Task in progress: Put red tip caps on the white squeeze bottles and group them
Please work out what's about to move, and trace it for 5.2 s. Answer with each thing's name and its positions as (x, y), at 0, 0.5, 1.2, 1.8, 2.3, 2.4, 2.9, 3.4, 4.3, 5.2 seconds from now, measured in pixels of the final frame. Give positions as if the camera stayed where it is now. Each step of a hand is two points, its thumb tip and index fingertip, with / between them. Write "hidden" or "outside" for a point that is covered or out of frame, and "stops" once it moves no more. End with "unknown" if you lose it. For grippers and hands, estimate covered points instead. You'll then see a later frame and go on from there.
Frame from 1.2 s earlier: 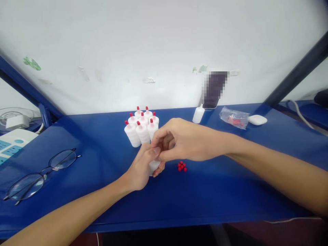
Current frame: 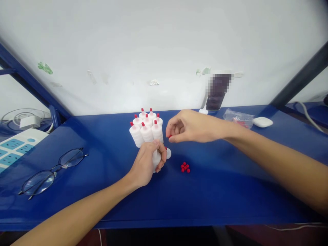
white nozzle lid with red tip: (156, 157) (158, 163) (157, 164) (157, 156) (166, 149) (166, 149) hidden hidden hidden hidden
white nozzle lid with red tip: hidden hidden hidden hidden (151, 166) (152, 167) (156, 173) (158, 174) (159, 171) (166, 147)
left hand: (160, 138)/(165, 161) (164, 147)/(166, 166) (162, 150)/(164, 163) (156, 142)/(165, 152) (154, 143)/(152, 158) (156, 143)/(154, 160) (163, 149)/(164, 174) (164, 160)/(167, 173) (160, 148)/(176, 171) (184, 170)/(180, 193)
right hand: (173, 142)/(171, 141) (168, 157)/(162, 159) (165, 162)/(160, 163) (167, 152)/(158, 158) (171, 144)/(167, 148) (171, 144)/(166, 147) (161, 160)/(157, 156) (167, 169)/(161, 158) (168, 164)/(167, 155) (173, 141)/(168, 139)

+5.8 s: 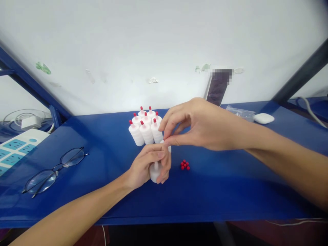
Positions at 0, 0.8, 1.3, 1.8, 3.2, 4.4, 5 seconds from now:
white nozzle lid with red tip: (155, 172) (156, 161) (156, 154) (155, 151) (166, 165) hidden hidden
left hand: (166, 151)/(164, 165) (148, 131)/(168, 144) (149, 135)/(155, 147) (149, 131)/(164, 145) (173, 149)/(173, 168) (172, 164)/(170, 174) (170, 158)/(165, 179)
right hand: (167, 143)/(168, 144) (153, 177)/(152, 169) (160, 150)/(155, 150) (159, 138)/(153, 145) (191, 168)/(186, 165) (179, 166)/(174, 172) (175, 163)/(176, 176)

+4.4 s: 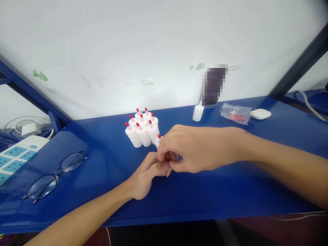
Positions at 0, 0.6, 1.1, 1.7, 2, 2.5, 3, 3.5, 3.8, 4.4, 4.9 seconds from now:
white nozzle lid with red tip: hidden hidden hidden (170, 160) (162, 132) (159, 138) (160, 140) (158, 140) (141, 142) (136, 141) (136, 141)
stack of white nozzle lids: (198, 113) (198, 113) (198, 113) (198, 113) (198, 113) (198, 113) (198, 113) (198, 113) (197, 113) (169, 144) (169, 144)
left hand: (168, 165)/(166, 175) (165, 159)/(161, 179) (159, 164)/(157, 179) (161, 164)/(190, 179) unknown
right hand: (174, 166)/(169, 173) (169, 163)/(170, 176) (160, 168)/(167, 177) (178, 150)/(177, 153) (168, 127)/(164, 128) (163, 130)/(160, 135) (181, 134)/(175, 135) (197, 125)/(199, 123) (200, 112)/(201, 106) (183, 134)/(179, 137) (180, 179)/(183, 159)

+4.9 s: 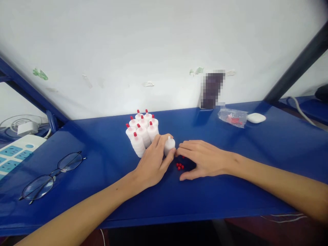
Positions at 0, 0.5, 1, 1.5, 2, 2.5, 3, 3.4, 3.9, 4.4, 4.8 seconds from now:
stack of white nozzle lids: (170, 145) (166, 146) (164, 152) (165, 151) (165, 153) (161, 154) (165, 165) (164, 168) stops
bunch of red tip caps: (180, 166) (181, 161) (181, 156) (186, 156) (182, 154) hidden hidden hidden hidden (180, 169) (179, 170)
left hand: (174, 149)/(174, 140) (165, 153)/(173, 148) (170, 155)/(172, 155) (172, 154)/(173, 154) (173, 156)/(173, 157) (171, 150)/(173, 157) (170, 149)/(168, 172) (177, 165)/(161, 176) (178, 167)/(163, 176) (177, 165)/(164, 175) (175, 167)/(164, 175)
right hand: (180, 180)/(182, 160) (177, 165)/(184, 166) (175, 159)/(183, 159) (183, 164)/(186, 153) (178, 161)/(187, 155) (176, 147)/(189, 155) (171, 156)/(180, 167) (173, 169)/(189, 178) (176, 170)/(193, 180) stops

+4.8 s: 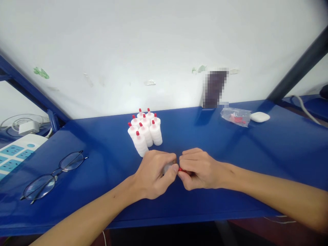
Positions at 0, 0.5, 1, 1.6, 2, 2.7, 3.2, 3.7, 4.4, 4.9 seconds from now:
stack of white nozzle lids: (168, 168) (168, 171) (168, 171) (165, 160) (166, 164) (168, 173) (165, 169) (162, 164) (164, 164) hidden
white nozzle lid with red tip: hidden hidden hidden (177, 143) (175, 153) (175, 153) (175, 153) (175, 153) (175, 153) hidden
white nozzle lid with red tip: hidden hidden hidden hidden hidden hidden hidden (179, 142) (174, 150) (175, 151)
left hand: (178, 166)/(167, 175) (181, 169)/(167, 176) (182, 171)/(168, 177) (165, 142)/(169, 153) (170, 147)/(170, 165) (181, 177)/(172, 181) (177, 176)/(170, 179) (164, 145)/(171, 160) (168, 146)/(173, 158) (179, 171)/(180, 160)
right hand: (180, 169)/(197, 179) (179, 170)/(191, 181) (177, 170)/(192, 181) (181, 143)/(196, 152) (177, 151)/(193, 158) (175, 169)/(190, 180) (173, 170)/(187, 179) (182, 138)/(199, 146) (176, 149)/(194, 156) (173, 166)/(187, 174)

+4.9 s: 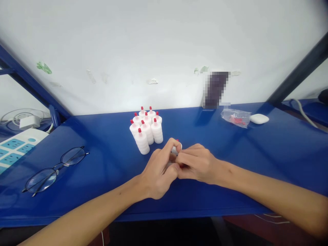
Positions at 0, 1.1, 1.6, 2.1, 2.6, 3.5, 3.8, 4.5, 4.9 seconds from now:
stack of white nozzle lids: hidden hidden hidden hidden hidden (168, 177) (167, 160) (166, 165) (168, 168)
left hand: (180, 168)/(180, 157) (179, 169)/(182, 160) (169, 144)/(170, 160) (175, 151)/(178, 151) (175, 174)/(188, 152) (175, 169)/(186, 153) (169, 162)/(175, 161) (170, 170)/(173, 156) (174, 174)/(169, 167)
right hand: (174, 163)/(188, 171) (171, 168)/(184, 172) (176, 137)/(192, 143) (171, 158)/(187, 165) (167, 169)/(182, 171) (171, 171)/(188, 172) (181, 161)/(195, 161) (194, 166)/(187, 159) (192, 162)/(189, 167)

